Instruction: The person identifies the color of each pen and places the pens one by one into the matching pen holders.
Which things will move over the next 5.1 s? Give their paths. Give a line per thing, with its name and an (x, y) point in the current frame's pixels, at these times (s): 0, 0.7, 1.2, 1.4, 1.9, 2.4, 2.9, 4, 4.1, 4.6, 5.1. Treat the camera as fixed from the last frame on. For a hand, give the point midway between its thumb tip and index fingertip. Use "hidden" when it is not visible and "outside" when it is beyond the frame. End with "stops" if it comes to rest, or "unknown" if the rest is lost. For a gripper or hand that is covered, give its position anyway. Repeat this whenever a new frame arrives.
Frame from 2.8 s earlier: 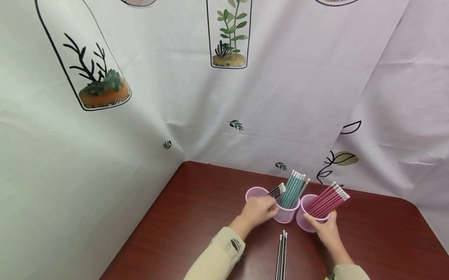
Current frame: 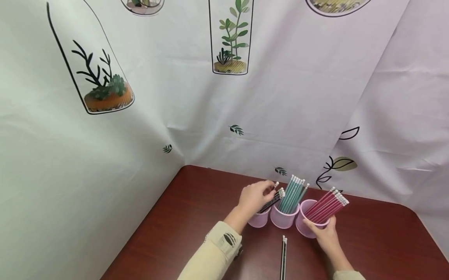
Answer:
black pencil with white eraser: (282, 259) (282, 259) (282, 259) (282, 259) (280, 262) (277, 260) (278, 227) (272, 200) (273, 199) hidden hidden
left hand: (273, 191) (271, 207) (281, 237) (280, 253) (280, 256) (278, 252) (282, 217) (270, 207) (270, 208) (275, 219) (284, 256)

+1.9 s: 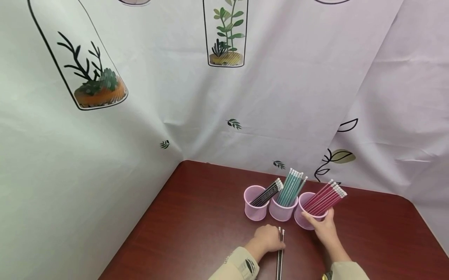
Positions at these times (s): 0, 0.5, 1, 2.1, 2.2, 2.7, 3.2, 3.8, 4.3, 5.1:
black pencil with white eraser: (279, 255) (275, 253) (276, 221) (270, 194) (271, 193) hidden hidden hidden hidden hidden
black pencil with white eraser: (282, 256) (282, 256) (282, 256) (282, 256) (282, 256) (282, 256) (282, 256) (279, 254) (277, 246) (266, 182)
left hand: (279, 249) (276, 245) (280, 211) (268, 201) (268, 202) (273, 213) (283, 249) (279, 253) (280, 237) (267, 173)

